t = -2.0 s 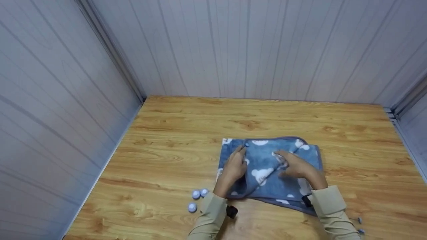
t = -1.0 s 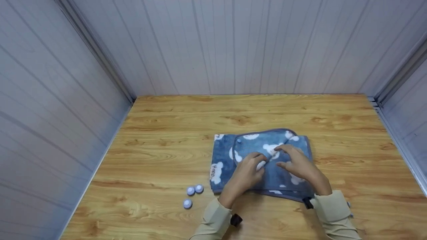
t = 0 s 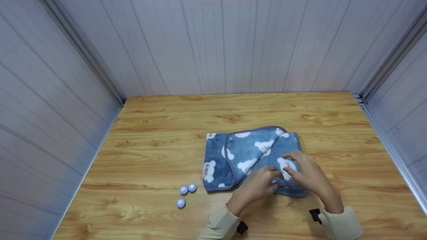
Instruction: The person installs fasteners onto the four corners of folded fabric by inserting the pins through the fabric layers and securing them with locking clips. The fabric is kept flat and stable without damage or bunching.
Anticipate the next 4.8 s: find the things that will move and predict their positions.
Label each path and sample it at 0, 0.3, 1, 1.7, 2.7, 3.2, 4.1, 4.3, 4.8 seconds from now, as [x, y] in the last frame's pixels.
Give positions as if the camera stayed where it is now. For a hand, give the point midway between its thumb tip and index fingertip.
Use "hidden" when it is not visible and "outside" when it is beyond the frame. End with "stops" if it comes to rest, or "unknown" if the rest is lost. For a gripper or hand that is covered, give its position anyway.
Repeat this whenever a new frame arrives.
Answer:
left hand: [278, 180] [282, 182] [289, 188] [292, 192] [292, 186] [291, 186] [291, 181] [292, 180] [290, 175]
right hand: [280, 162] [286, 165] [301, 171] [325, 180] [331, 192] [330, 197] [328, 195] [328, 193] [325, 191]

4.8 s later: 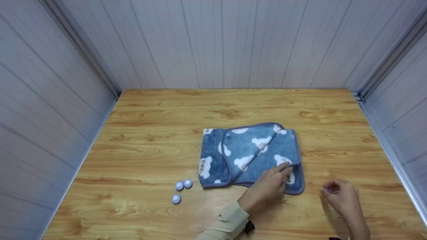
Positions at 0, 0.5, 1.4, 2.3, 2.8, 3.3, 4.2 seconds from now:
small blue-headed fastener pin: [326, 190] [321, 186] [308, 174] [289, 157] hidden hidden hidden
left hand: [287, 172] [284, 166] [281, 157] [279, 154] [282, 158] [284, 166] [264, 173]
right hand: [321, 189] [317, 183] [305, 171] [287, 156] [285, 150] [286, 156] [288, 158]

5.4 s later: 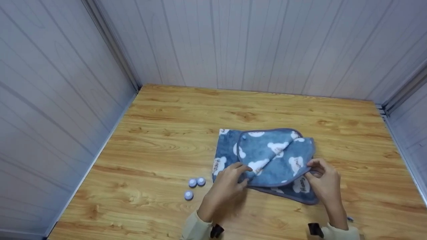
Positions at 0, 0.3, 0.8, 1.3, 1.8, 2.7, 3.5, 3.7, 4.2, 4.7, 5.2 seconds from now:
round pale blue locking clip: [201, 181] [201, 181] hidden hidden hidden [210, 180] [216, 174] [219, 172] [226, 168] [234, 166] [244, 164]
left hand: [248, 174] [239, 174] [228, 173] [214, 173] [210, 176] [209, 177] [217, 172] [219, 171] [227, 167] [235, 165] [244, 162]

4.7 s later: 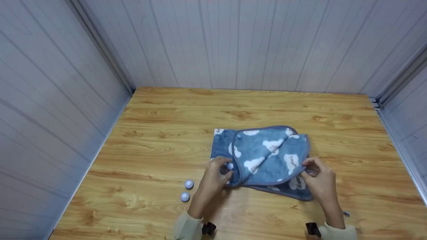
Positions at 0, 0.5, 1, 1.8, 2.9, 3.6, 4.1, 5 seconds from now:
round pale blue locking clip: [230, 166] [238, 163] [246, 161] [255, 160] [270, 161] [277, 161] [280, 162] [284, 164]
left hand: [230, 165] [239, 161] [247, 159] [256, 159] [272, 159] [278, 160] [281, 160] [285, 161]
right hand: [299, 166] [299, 165] [299, 164] [297, 163] [295, 162] [292, 161] [291, 161] [287, 163]

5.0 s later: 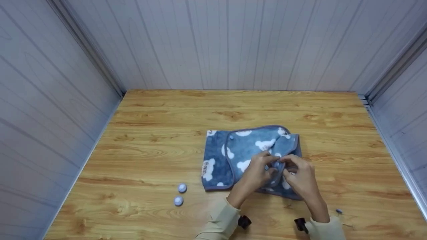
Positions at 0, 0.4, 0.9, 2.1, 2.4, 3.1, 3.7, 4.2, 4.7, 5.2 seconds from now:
left hand: [277, 162] [280, 170] [277, 170] [260, 159] [251, 150] [234, 142] [231, 140] [231, 141] [233, 141] [253, 152]
right hand: [280, 163] [284, 162] [282, 161] [284, 142] [276, 137] [265, 133] [264, 136] [264, 139] [268, 137] [274, 140]

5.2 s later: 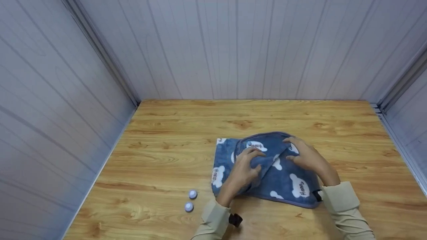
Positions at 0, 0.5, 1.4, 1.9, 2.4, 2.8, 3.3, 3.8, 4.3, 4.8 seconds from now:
small blue-headed fastener pin: hidden hidden hidden hidden hidden [353, 222] [352, 223] [349, 223] [346, 223] [340, 221]
left hand: [262, 159] [280, 172] [292, 191] [296, 198] [302, 208] [301, 210] [301, 200] [295, 194] [287, 187] [289, 181]
right hand: [283, 148] [292, 157] [316, 181] [334, 197] [341, 210] [345, 219] [347, 224] [346, 223] [341, 223] [336, 221]

